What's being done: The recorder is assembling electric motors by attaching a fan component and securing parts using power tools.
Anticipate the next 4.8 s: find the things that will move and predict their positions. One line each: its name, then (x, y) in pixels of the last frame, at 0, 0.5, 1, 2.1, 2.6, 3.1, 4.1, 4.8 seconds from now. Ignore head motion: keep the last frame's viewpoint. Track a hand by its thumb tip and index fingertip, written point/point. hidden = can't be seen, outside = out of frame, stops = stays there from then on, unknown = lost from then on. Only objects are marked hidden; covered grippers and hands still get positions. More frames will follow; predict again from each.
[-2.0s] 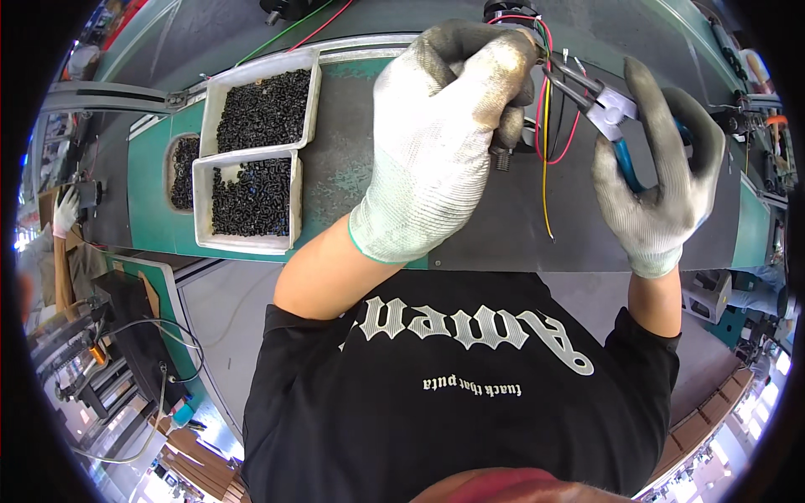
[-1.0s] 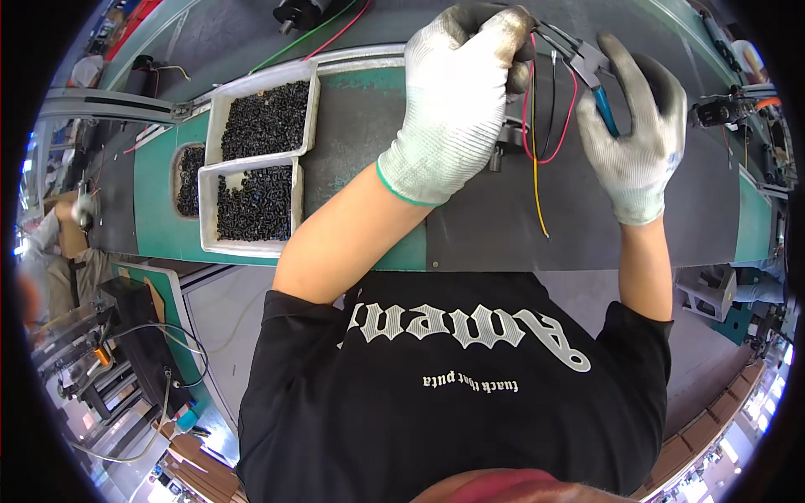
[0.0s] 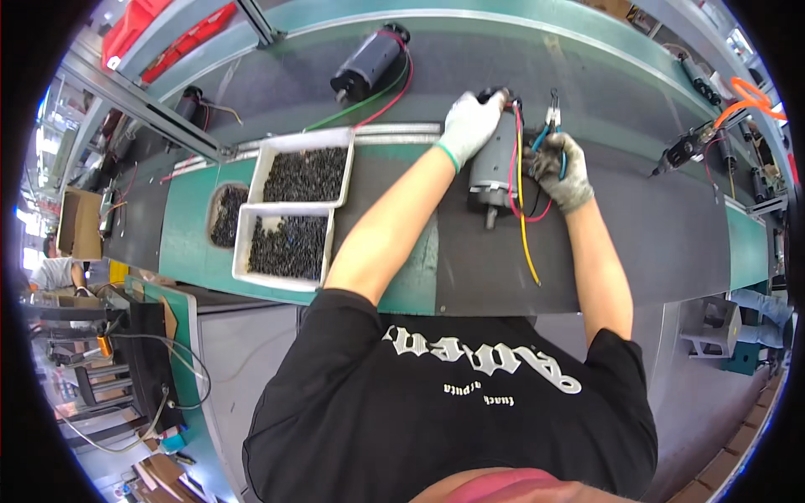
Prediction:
blue-handled circlip pliers: (553, 122) (602, 173) (624, 159) (607, 181) stops
grey electric motor with fan: (494, 156) (537, 178) (529, 209) (572, 69) (600, 82) stops
grey electric motor with fan: (370, 63) (370, 63) (370, 63) (370, 63) (388, 59) (427, 56) (483, 159) (483, 159)
left hand: (504, 95)/(476, 103) (548, 230)/(551, 119) (522, 253)/(525, 181) (522, 284)/(531, 274) (441, 274)/(445, 261) (486, 141)/(450, 117) (291, 158)/(284, 145) (281, 164)/(280, 151)
right hand: (552, 137)/(541, 135) (630, 204)/(607, 148) (621, 164)/(624, 147) (576, 53)/(582, 51) (358, 77)/(361, 87) (451, 71)/(449, 73) (678, 207)/(668, 195) (680, 148)/(682, 126)

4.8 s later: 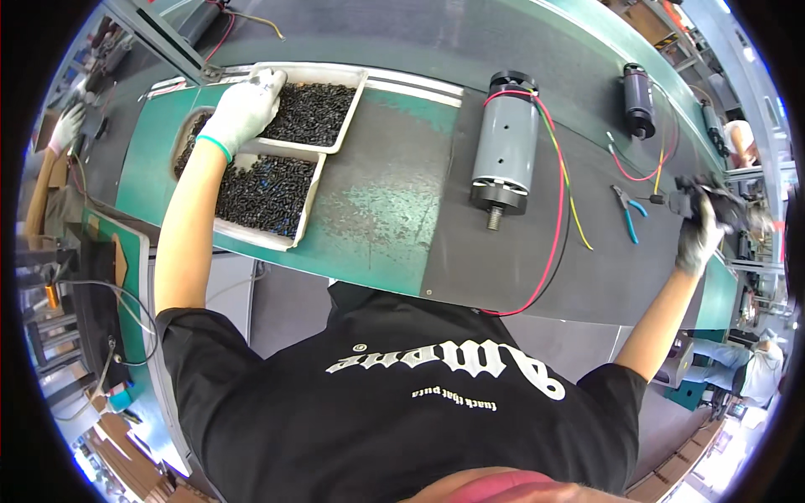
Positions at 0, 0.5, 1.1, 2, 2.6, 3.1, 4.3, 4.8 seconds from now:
grey electric motor with fan: (506, 143) (506, 143) (506, 143) (496, 172) (502, 175) (499, 146) (497, 165) (497, 165)
grey pneumatic screwdriver: (707, 204) (636, 235) (644, 217) (592, 217) (570, 214) (631, 219) (623, 239) (630, 242)
left hand: (273, 98)/(275, 84) (387, 148)/(397, 131) (505, 182)/(523, 188) (477, 203)/(499, 216) (492, 213)/(507, 223) (505, 228)/(487, 228) (240, 163)/(231, 153) (494, 220)/(518, 216)
right hand: (700, 195)/(706, 176) (709, 247)/(709, 207) (690, 241)/(687, 211) (642, 214)/(639, 192) (627, 203)/(636, 186) (692, 220)/(688, 210) (663, 224)/(655, 202) (684, 237)/(680, 212)

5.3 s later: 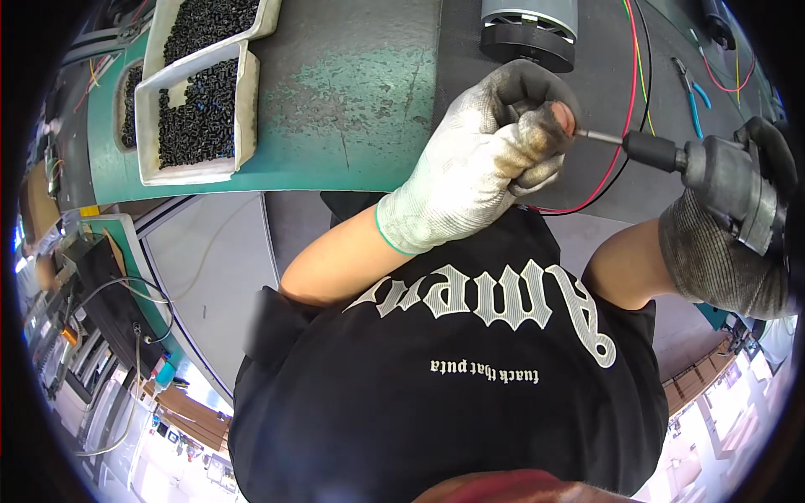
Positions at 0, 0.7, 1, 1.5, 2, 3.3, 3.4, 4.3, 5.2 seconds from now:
blue-handled circlip pliers: (688, 86) (688, 86) (688, 86) (688, 86) (688, 86) (692, 86) (692, 82) (613, 30) outside
grey electric motor with fan: (530, 18) (530, 18) (524, 12) (530, 20) (521, 4) outside outside outside outside
grey pneumatic screwdriver: (723, 154) (695, 137) (659, 86) (650, 87) (766, 137) hidden hidden hidden hidden
left hand: (553, 114)/(569, 111) (526, 90)/(549, 145) (506, 61)/(538, 80) (532, 74)/(544, 91) (530, 86)/(506, 89) (122, 119)/(122, 113) (116, 127)/(119, 123) outside outside

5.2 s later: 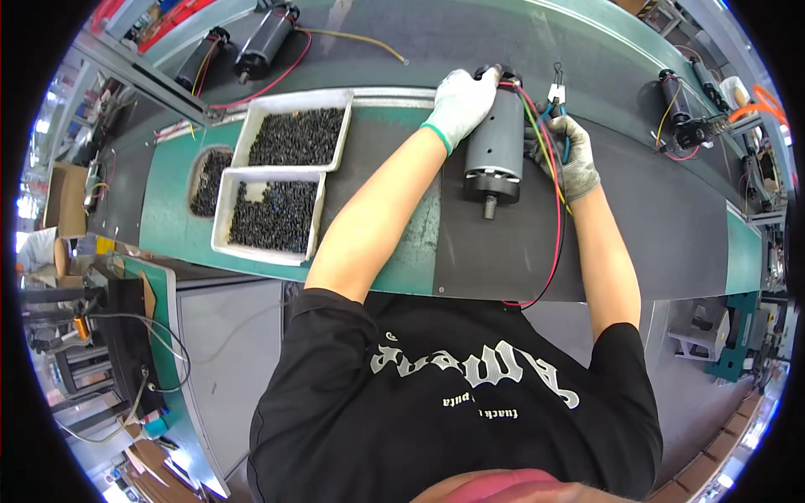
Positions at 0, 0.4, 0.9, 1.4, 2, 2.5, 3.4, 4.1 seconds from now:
blue-handled circlip pliers: (556, 98) (654, 177) (623, 181) (624, 152) (622, 169) (621, 182) stops
grey electric motor with fan: (496, 136) (551, 157) (550, 185) (540, 209) (591, 177) (581, 47) (602, 56) (602, 56)
grey electric motor with fan: (267, 40) (267, 40) (267, 40) (267, 40) (267, 40) (267, 40) (282, 41) (333, 25)
left hand: (499, 72)/(468, 85) (608, 158)/(595, 100) (561, 232)/(577, 158) (534, 238)/(542, 176) (540, 314)/(552, 225) (174, 257)/(168, 254) (187, 225)/(168, 238) (190, 216)/(171, 229)
right hand: (555, 122)/(546, 119) (624, 221)/(615, 158) (656, 197)/(623, 131) (618, 156)/(626, 129) (527, 222)/(543, 184) (581, 39)/(595, 48) (264, 74)/(271, 64) (369, 21)/(393, 30)

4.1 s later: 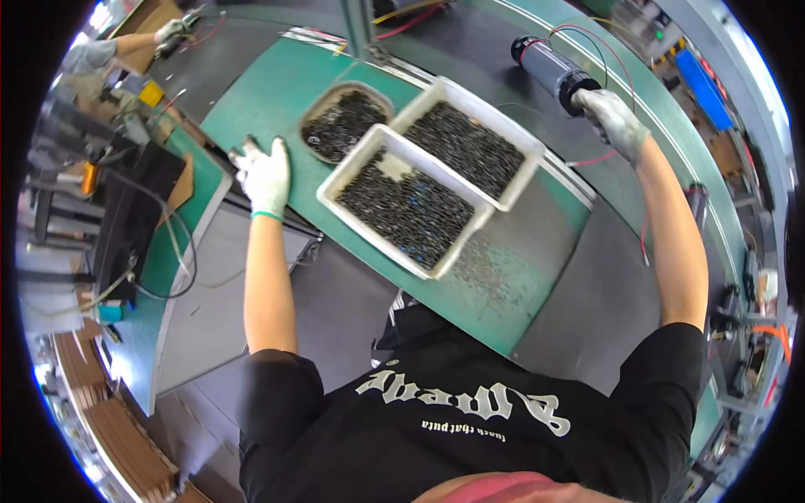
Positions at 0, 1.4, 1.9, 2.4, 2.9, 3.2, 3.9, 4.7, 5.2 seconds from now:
grey electric motor with fan: (553, 73) (616, 264) (616, 264) (616, 264) (616, 264) (616, 264) (604, 295) (618, 314) (618, 308)
grey pneumatic screwdriver: (725, 314) (725, 314) (726, 331) (697, 357) (683, 357) (651, 371) (651, 348) (645, 360) (644, 350)
left hand: (278, 141)/(246, 140) (424, 118)/(431, 95) (491, 152)/(490, 138) (620, 309)/(631, 306) (617, 311)/(621, 315) (591, 336)/(584, 352) (592, 334)/(580, 331) (593, 349)/(591, 350) (595, 342)/(596, 345)
right hand: (581, 94)/(593, 116) (716, 335)/(726, 337) (727, 328)/(734, 311) (730, 388)/(742, 363) (724, 374)/(742, 356) (699, 373)/(713, 344) (688, 357)/(688, 335) (677, 371)/(681, 350) (672, 351)/(661, 338)

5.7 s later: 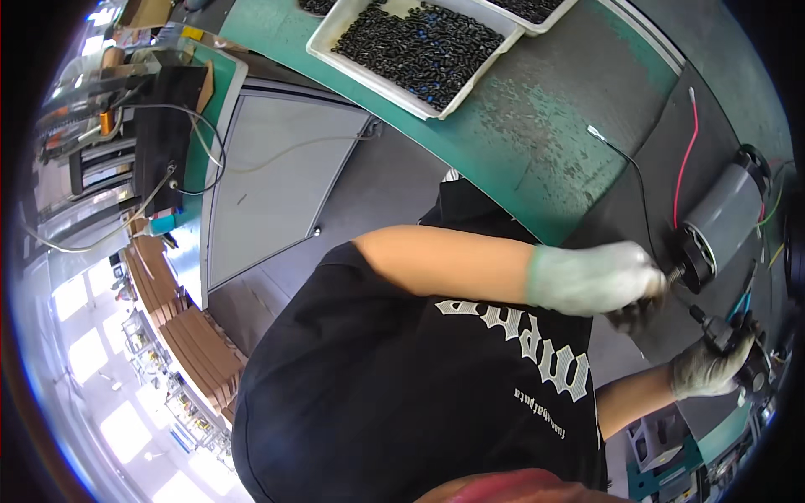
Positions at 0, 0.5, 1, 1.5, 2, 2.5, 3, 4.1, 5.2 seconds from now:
grey electric motor with fan: (722, 218) (722, 218) (722, 218) (722, 218) (722, 218) (695, 233) (688, 238) (716, 217) (716, 217)
grey pneumatic screwdriver: (736, 348) (724, 355) (717, 361) (715, 390) (709, 355) (713, 335) (707, 348) (774, 350) (774, 350)
left hand: (668, 278)/(656, 298) (402, 6)/outside (571, 133)/(583, 116) (683, 275)/(688, 290) (665, 297)/(656, 315) (666, 258)/(669, 284) (672, 264)/(665, 288) (449, 67)/(445, 59) outside
right hand: (742, 336)/(756, 331) (743, 351)/(751, 340) (743, 359)/(760, 350) (743, 415)/(760, 397) (752, 387)/(766, 360) (754, 366)/(766, 334) (731, 376)/(751, 359) (741, 294)/(757, 285) (745, 309)/(753, 308)

